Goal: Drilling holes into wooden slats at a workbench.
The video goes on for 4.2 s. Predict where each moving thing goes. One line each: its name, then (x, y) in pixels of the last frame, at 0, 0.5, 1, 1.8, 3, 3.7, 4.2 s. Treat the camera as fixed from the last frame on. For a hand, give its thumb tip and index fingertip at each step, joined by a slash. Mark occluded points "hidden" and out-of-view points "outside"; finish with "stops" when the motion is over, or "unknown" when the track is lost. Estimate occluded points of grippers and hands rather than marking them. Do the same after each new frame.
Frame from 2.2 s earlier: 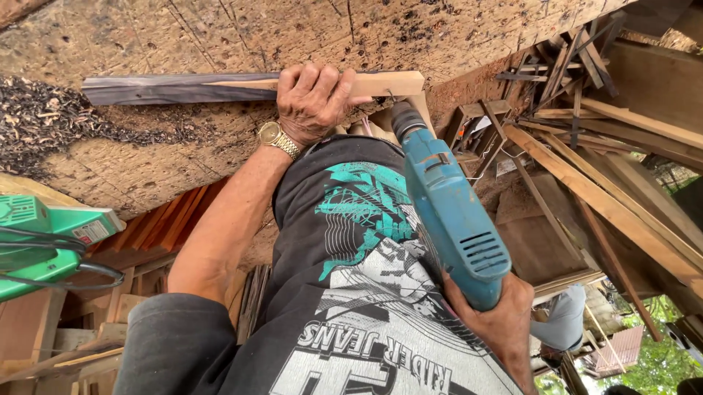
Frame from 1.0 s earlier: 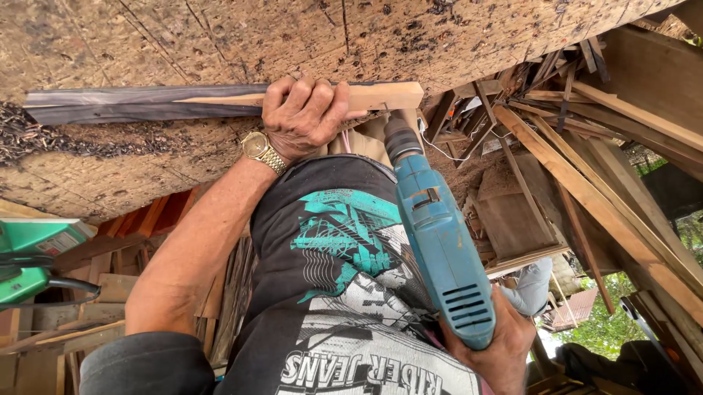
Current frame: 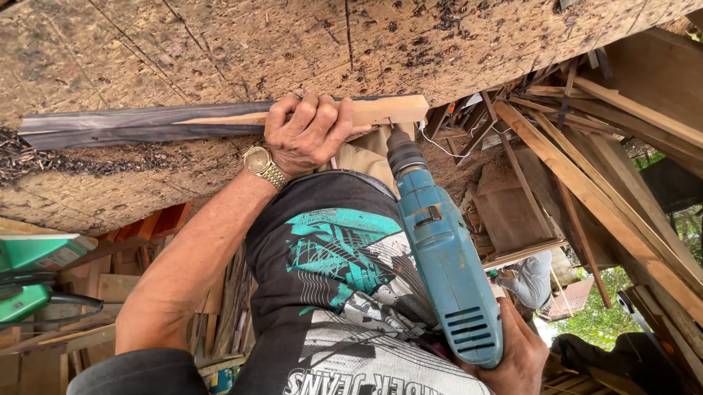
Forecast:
teal electric drill: (445, 257) (442, 259) (440, 258) (440, 257) (440, 256) (437, 256) (430, 233)
dark slat with pale end: (225, 120) (225, 117) (226, 113) (219, 110) (214, 106) (214, 108) (197, 117)
right hand: (456, 342)/(498, 293) (450, 334)/(489, 291) (448, 333)/(486, 292) (451, 334)/(496, 289) (450, 333)/(493, 290) (443, 328)/(479, 288) (443, 324)/(480, 289)

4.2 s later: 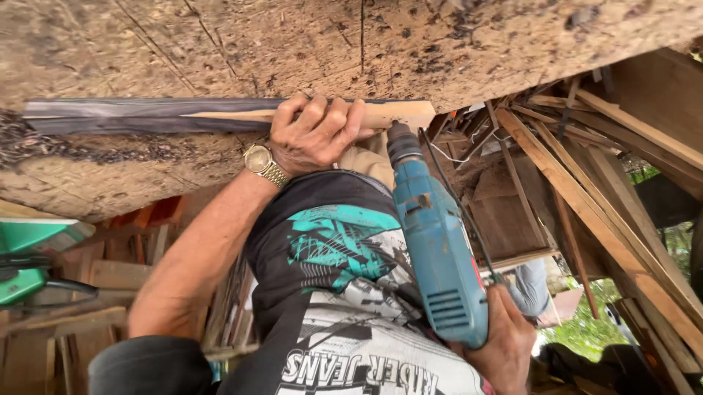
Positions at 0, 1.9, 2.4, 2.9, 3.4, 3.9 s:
teal electric drill: (435, 239) (382, 206) (411, 216) (453, 230) (520, 252) (499, 235)
dark slat with pale end: (228, 115) outside outside outside hidden hidden
dark grey wooden slat: hidden hidden hidden hidden (590, 276) (420, 140)
left hand: (369, 131)/(360, 108) (566, 55)/(571, 5) outside outside (376, 114)/(375, 66) (265, 140)/(273, 112)
right hand: (444, 328)/(483, 296) (374, 214)/(374, 224) unknown

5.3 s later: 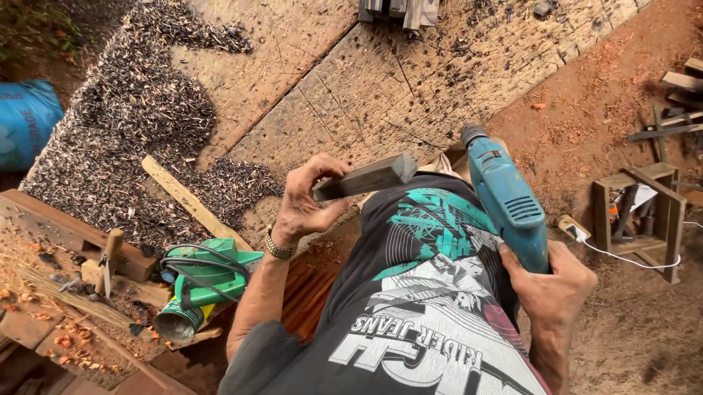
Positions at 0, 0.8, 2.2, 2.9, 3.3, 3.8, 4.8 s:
teal electric drill: (505, 197) (495, 192) (493, 196) (498, 192) (499, 212) (490, 206) (486, 203)
dark grey wooden slat: (365, 179) (386, 120) (346, 145) (336, 115) (336, 104) (336, 108) (347, 115)
left hand: (348, 195)/(341, 174) (401, 107)/(383, 125) (364, 65)/(385, 82) (430, 91)/(421, 90) (425, 114)/(420, 96) (405, 114)/(400, 93) (398, 128)/(407, 117)
right hand: (504, 245)/(528, 243) (490, 241)/(514, 238) (489, 245)/(513, 236) (489, 245)/(510, 237) (493, 272)/(509, 262) (487, 264)/(505, 253) (485, 256)/(502, 249)

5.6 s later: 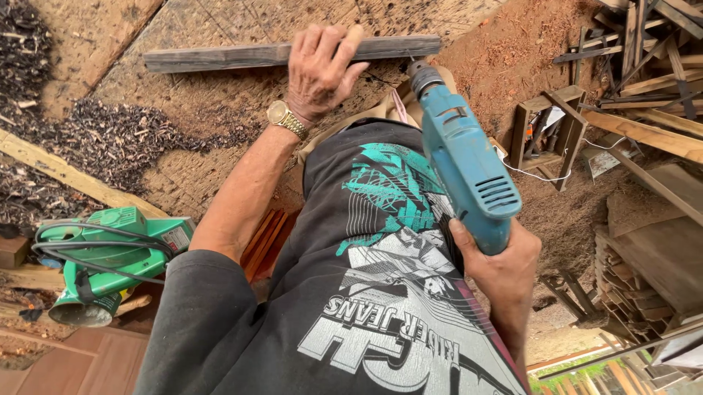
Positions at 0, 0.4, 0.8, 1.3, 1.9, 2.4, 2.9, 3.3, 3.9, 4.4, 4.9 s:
teal electric drill: (467, 160) (483, 146) (477, 148) (468, 144) (467, 155) (467, 160) (468, 161) (471, 165) (475, 173) (471, 167) (470, 164)
dark grey wooden slat: (292, 53) (292, 45) (287, 45) (284, 45) (278, 45) (275, 44) (275, 45) (273, 43) (271, 41) stops
left hand: (364, 65)/(356, 34) (341, 59)/(310, 45) (342, 55)/(307, 50) (338, 54)/(304, 50) (336, 53)/(303, 53) (334, 51)/(302, 52) (334, 52)/(302, 52) (332, 53)/(299, 52) (332, 48)/(298, 49) stops
right hand: (456, 223)/(477, 215) (468, 211)/(482, 210) (466, 209)/(480, 207) (465, 200)/(484, 195) (473, 215)/(498, 184) (478, 220)/(504, 181) (478, 220)/(503, 180) (477, 233)/(513, 185) (489, 243)/(534, 187) (480, 229)/(521, 177) (485, 223)/(520, 174)

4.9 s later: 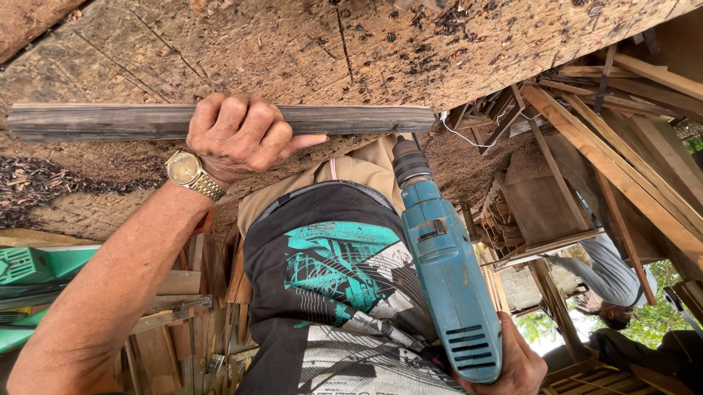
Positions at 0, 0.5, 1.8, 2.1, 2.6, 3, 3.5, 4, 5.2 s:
teal electric drill: (448, 270) (447, 270) (441, 252) (439, 240) (461, 296) (454, 277) (425, 267) (423, 269) (419, 259)
dark grey wooden slat: (220, 121) (220, 121) (219, 123) (216, 108) (213, 102) (264, 95) (345, 107) (349, 103) (339, 101)
left hand: (312, 134)/(266, 131) (316, 132)/(265, 131) (310, 132)/(262, 136) (309, 132)/(264, 119) (307, 137)/(261, 109) (209, 103)/(176, 97) (228, 133)/(182, 130) (216, 135)/(193, 130) (211, 132)/(188, 124)
right hand: (455, 348)/(496, 304) (459, 348)/(499, 306) (445, 331)/(479, 296) (437, 308)/(463, 303) (446, 357)/(467, 345) (435, 332)/(450, 318) (417, 320)/(436, 309) (413, 322)/(432, 314) (408, 316)/(425, 304)

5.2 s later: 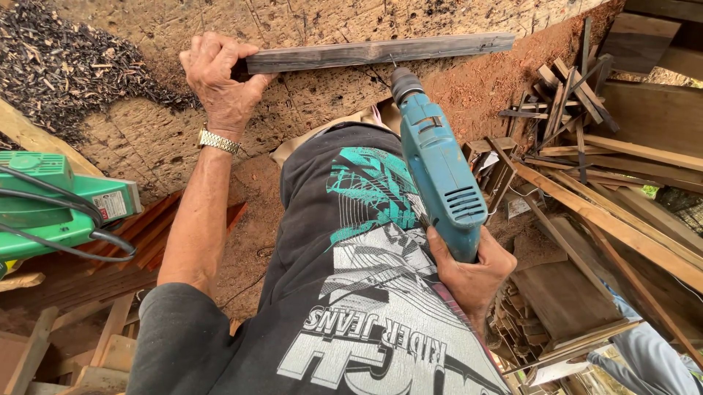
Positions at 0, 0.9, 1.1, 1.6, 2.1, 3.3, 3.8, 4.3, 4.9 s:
teal electric drill: (442, 167) (439, 164) (440, 164) (445, 159) (440, 159) (426, 172) (429, 169) (428, 161) (427, 161)
dark grey wooden slat: (373, 53) (372, 51) (375, 51) (370, 50) (358, 48) (344, 45) (340, 44) stops
left hand: (267, 71)/(254, 54) (268, 71)/(253, 53) (267, 69)/(253, 52) (345, 71)/(325, 38) (328, 61)/(326, 45) (319, 62)/(314, 53) stops
right hand: (432, 230)/(449, 222) (432, 225)/(450, 218) (434, 227)/(452, 219) (437, 225)/(459, 212) (429, 221)/(448, 217) (437, 231)/(464, 181) (447, 224)/(464, 182) (449, 205)/(454, 170) (450, 200)/(458, 167)

